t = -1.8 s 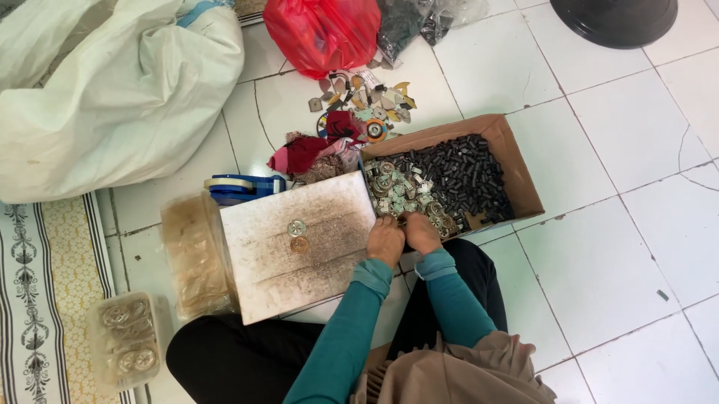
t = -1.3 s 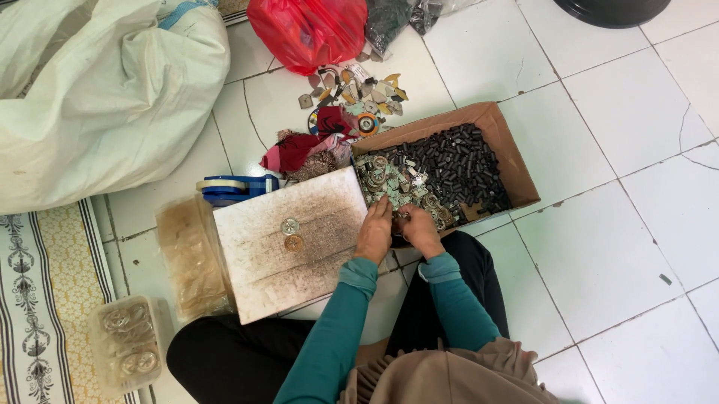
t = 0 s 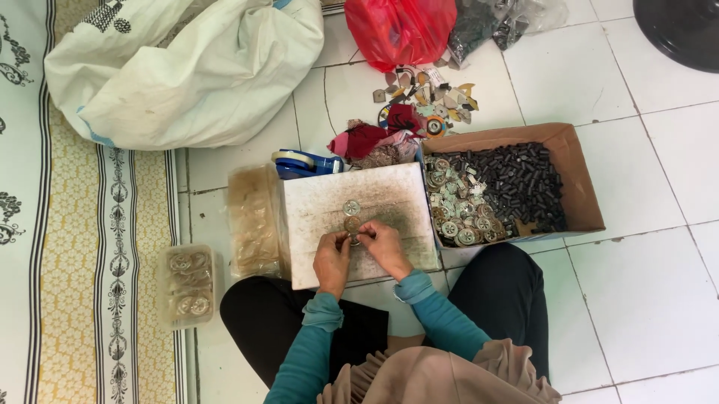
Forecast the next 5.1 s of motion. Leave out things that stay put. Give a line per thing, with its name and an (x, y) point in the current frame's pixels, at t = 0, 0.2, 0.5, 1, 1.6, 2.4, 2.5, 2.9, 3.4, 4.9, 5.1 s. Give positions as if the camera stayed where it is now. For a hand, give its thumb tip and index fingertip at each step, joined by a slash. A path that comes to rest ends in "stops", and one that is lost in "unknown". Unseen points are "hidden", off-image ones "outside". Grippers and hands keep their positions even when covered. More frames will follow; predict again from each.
tarnished metal disc: hidden hidden hidden hidden hidden (405, 198) (382, 197) (349, 197) hidden (354, 199) (354, 199)
rusty brown metal disc: hidden hidden hidden hidden hidden hidden hidden hidden hidden (406, 223) (371, 245)
left hand: (350, 240)/(347, 237) (350, 241)/(345, 238) (350, 238)/(346, 236) (434, 215)/(442, 205) (432, 219)/(438, 208) (400, 205)/(400, 191) (379, 201)/(378, 189) (347, 204)/(343, 194) (363, 193)/(361, 183) (409, 226)/(409, 215) (370, 251)/(370, 245)
right hand: (358, 238)/(361, 233) (356, 238)/(359, 233) (357, 236)/(360, 231) (441, 207)/(439, 203) (440, 223)/(439, 207) (408, 202)/(410, 197) (385, 199)/(387, 193) (354, 197)/(356, 193) (378, 182)/(381, 179) (408, 225)/(409, 215) (375, 248)/(377, 239)

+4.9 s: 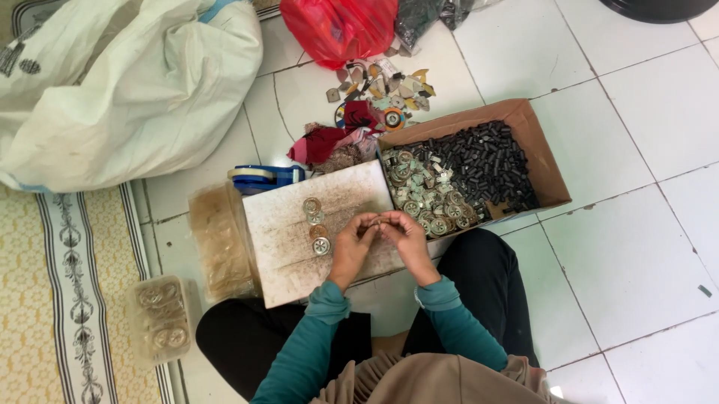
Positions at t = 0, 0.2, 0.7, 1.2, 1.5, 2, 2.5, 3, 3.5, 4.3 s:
rusty brown metal disc: (377, 224) (343, 252) (330, 261) stops
left hand: (379, 229)/(379, 217) (342, 258)/(342, 251) (327, 266)/(323, 261) (324, 261)/(324, 257) (380, 232)/(385, 224) (429, 228)/(433, 221) (429, 229)/(434, 220) (428, 231)/(433, 196) (421, 218)/(427, 195) (426, 205)/(423, 205)
right hand: (379, 227)/(380, 216) (348, 254)/(349, 244) (333, 262)/(340, 252) (334, 255)/(340, 253) (407, 215)/(405, 208) (458, 210)/(465, 192) (458, 213)/(463, 205) (431, 217)/(428, 208) (433, 221)/(432, 217) (434, 201)/(434, 197)

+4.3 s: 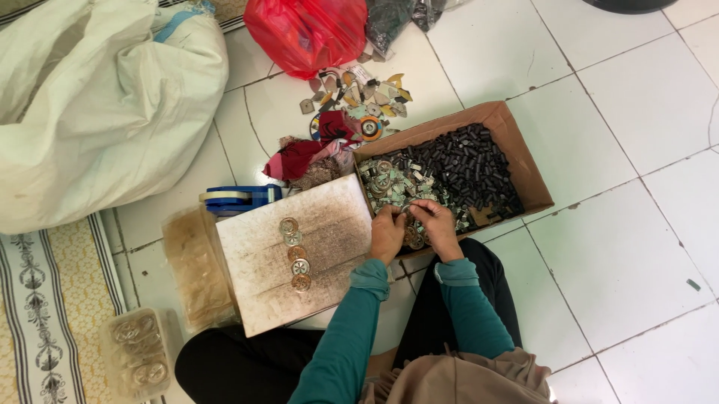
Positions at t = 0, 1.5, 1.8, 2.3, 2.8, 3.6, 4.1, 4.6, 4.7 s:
silver spoked metal disc: hidden (377, 332) (365, 320) (319, 225) (310, 218) stops
dark rusty metal disc: hidden hidden hidden hidden hidden hidden (409, 219) (378, 228) (359, 232)
left hand: (402, 214)/(400, 214) (374, 339)/(376, 327) (363, 316)/(366, 310) (333, 268)/(321, 235) (319, 244)/(315, 221) (398, 237)/(401, 234) (403, 228)/(406, 213) (378, 234)/(377, 221) (360, 238)/(358, 224)
right hand: (410, 209)/(410, 205) (397, 300)/(395, 294) (384, 291)/(378, 283) (328, 222)/(329, 216) (319, 214)/(321, 210) (412, 218)/(405, 206) (410, 220)/(412, 214) (385, 230)/(384, 219) (367, 232)/(366, 222)

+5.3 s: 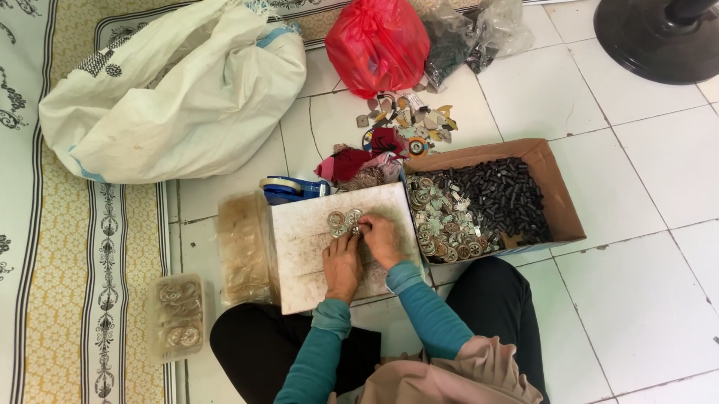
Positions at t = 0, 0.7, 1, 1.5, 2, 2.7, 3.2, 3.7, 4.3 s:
shiny spoked metal disc: hidden hidden hidden (432, 230) (376, 246) (359, 243) (354, 249) stops
left hand: (357, 250)/(359, 237) (421, 239)/(427, 232) (424, 248)/(419, 247) (427, 240)/(432, 221) (376, 258)/(371, 238) (360, 269)/(362, 252) (423, 244)/(427, 234) (430, 249)/(428, 246) (433, 253)/(430, 248)
right hand: (360, 227)/(359, 223) (436, 223)/(436, 216) (432, 240)/(426, 225) (432, 232)/(432, 227) (379, 247)/(381, 241) (360, 246)/(362, 240) (434, 230)/(435, 224) (442, 242)/(439, 238) (446, 250)/(440, 244)

